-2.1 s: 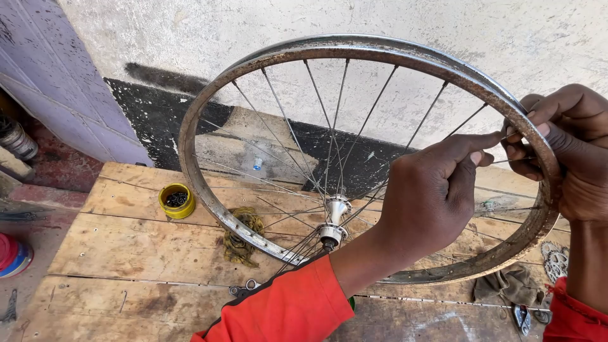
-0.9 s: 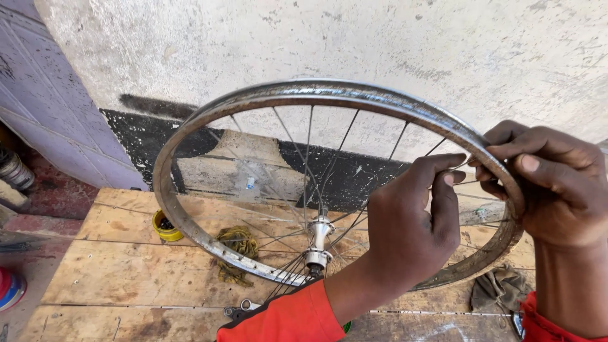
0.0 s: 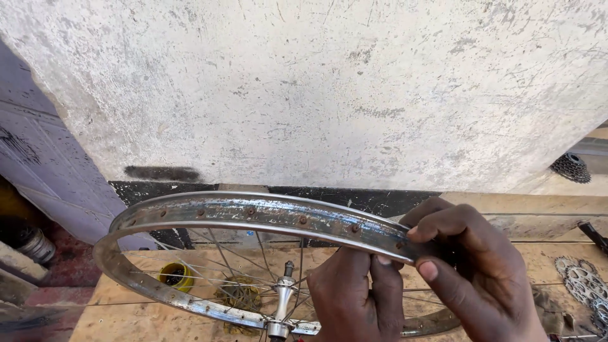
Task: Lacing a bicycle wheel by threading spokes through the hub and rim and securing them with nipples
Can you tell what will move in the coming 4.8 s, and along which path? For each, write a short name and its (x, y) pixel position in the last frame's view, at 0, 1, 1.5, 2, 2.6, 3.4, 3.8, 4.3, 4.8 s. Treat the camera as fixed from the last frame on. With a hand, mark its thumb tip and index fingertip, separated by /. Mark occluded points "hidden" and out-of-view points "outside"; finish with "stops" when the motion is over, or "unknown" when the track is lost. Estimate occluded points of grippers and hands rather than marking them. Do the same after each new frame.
rusty bicycle wheel: (283, 280) (281, 295) (282, 304) (285, 315) (286, 316) (289, 311) (290, 314) (293, 323) (297, 324)
small spoke nipple: (400, 246) (389, 270) (390, 275) (395, 285) (398, 289) (398, 282) (399, 285) (405, 295) (409, 296)
left hand: (378, 253)/(388, 265) (380, 278)/(383, 271) (381, 287)/(385, 271) (383, 298)/(394, 281) (382, 304)/(397, 289) (386, 294)/(391, 279) (391, 294)/(392, 281) (399, 308)/(402, 287) (396, 312)/(401, 291)
right hand: (426, 262)/(416, 241) (414, 298)/(395, 263) (414, 301)/(394, 282) (427, 317)/(415, 286) (424, 320)/(404, 281) (425, 312)/(403, 280) (432, 316)/(408, 284) (433, 324)/(411, 286) (439, 326)/(415, 291)

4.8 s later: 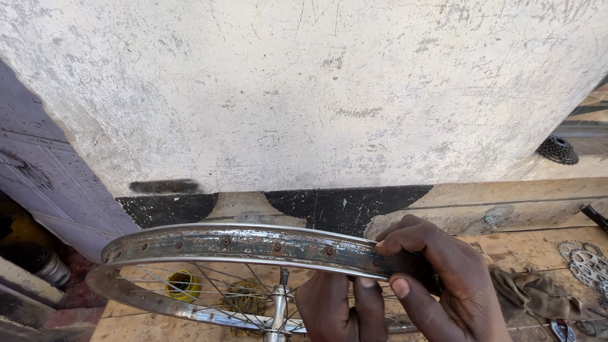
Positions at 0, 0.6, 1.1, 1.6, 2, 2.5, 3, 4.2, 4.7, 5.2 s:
rusty bicycle wheel: (279, 292) (280, 288) (279, 283) (278, 282) (281, 280) (293, 256) (309, 222) (307, 218) (313, 217) (316, 209)
thin metal spoke: hidden hidden hidden hidden hidden hidden hidden (351, 259) (375, 216) (389, 208)
small spoke nipple: (376, 263) (377, 262) (377, 257) (378, 255) (380, 244) hidden hidden hidden hidden hidden
left hand: (362, 275)/(372, 261) (361, 272)/(378, 269) (372, 266)/(365, 256) (367, 266)/(376, 259) (373, 263)/(365, 248) (284, 281)/(292, 282) (317, 260)/(310, 231) (325, 232)/(324, 240) (322, 237)/(328, 247) (330, 237)/(334, 236)
right hand: (393, 280)/(381, 258) (394, 279)/(381, 256) (393, 273)/(379, 252) (394, 274)/(381, 250) (381, 261)/(386, 235) (382, 191)/(389, 178) (336, 183)/(351, 139) (335, 276)/(335, 279) (342, 241)/(339, 226) (347, 236)/(351, 234)

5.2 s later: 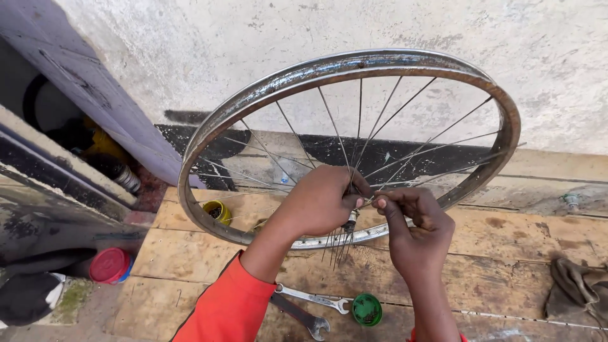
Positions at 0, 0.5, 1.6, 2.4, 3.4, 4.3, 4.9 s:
rusty bicycle wheel: (350, 163) (343, 162) (352, 156) (362, 178) (364, 182) (379, 181) (385, 192)
thin metal spoke: (442, 175) (392, 176) (419, 146) (439, 192) (446, 181) (449, 186) (444, 169)
left hand: (361, 198)/(366, 197) (357, 202)/(352, 209) (378, 188)/(360, 200) (395, 208)/(384, 214) (397, 220)/(380, 212) (413, 157)/(381, 171) (318, 194)/(288, 184)
right hand: (381, 200)/(386, 199) (356, 220)/(357, 216) (389, 183)/(400, 171) (409, 206)/(411, 196) (417, 204)/(424, 202) (419, 210)/(435, 202) (417, 194)/(426, 189)

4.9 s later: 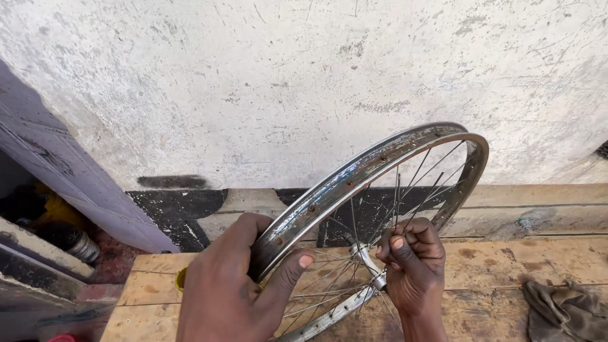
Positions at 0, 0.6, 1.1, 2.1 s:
rusty bicycle wheel: (366, 242) (358, 256) (384, 251) (413, 261)
thin metal spoke: (414, 215) (414, 226) (413, 251) hidden
left hand: (306, 253)/(276, 245) (361, 226)/(376, 169) (391, 277)/(419, 244) (425, 305)/(448, 324)
right hand: (394, 240)/(402, 235) (396, 250)/(398, 246) (401, 264)/(403, 265) (427, 327)/(423, 327)

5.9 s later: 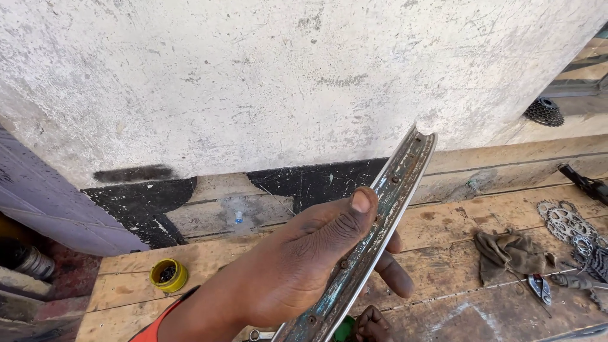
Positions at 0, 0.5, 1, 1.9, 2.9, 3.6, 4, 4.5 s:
rusty bicycle wheel: (361, 261) (358, 257) (361, 276) (367, 265) (350, 246) (359, 241) (344, 247) (338, 240)
small spoke nipple: hidden hidden (404, 227) (399, 208) hidden hidden hidden hidden
left hand: (362, 192)/(395, 249) (369, 201)/(402, 269) (382, 199)/(429, 270) (394, 182)/(420, 256) (381, 196)/(400, 251) (383, 201)/(380, 274) (375, 197)/(366, 277) (342, 179)/(338, 191)

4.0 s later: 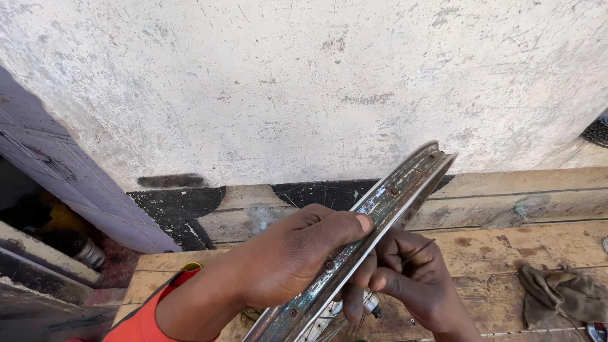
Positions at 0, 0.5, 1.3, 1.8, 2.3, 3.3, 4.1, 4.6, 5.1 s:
rusty bicycle wheel: (342, 266) (341, 258) (334, 252) (336, 252) (339, 257) (338, 252) (345, 247) stops
thin metal spoke: hidden (386, 235) (373, 232) (376, 235) (369, 232) (388, 245) (391, 252) stops
small spoke nipple: hidden hidden hidden hidden hidden (353, 221) (358, 228) (357, 231) (359, 233)
left hand: (373, 219)/(358, 298) (345, 198)/(341, 210) (314, 171)/(314, 198) (314, 172)/(316, 200) (325, 178)/(324, 200) (357, 244)/(364, 218) (363, 246)/(369, 233) (359, 244)/(368, 239) (351, 227)/(380, 244)
right hand: (370, 278)/(372, 282) (352, 233)/(349, 262) (334, 218)/(340, 255) (334, 223)/(343, 258) (340, 225)/(335, 248) (367, 250)/(363, 262) (369, 255)/(368, 259) (373, 257)/(369, 262) (377, 250)/(362, 258)

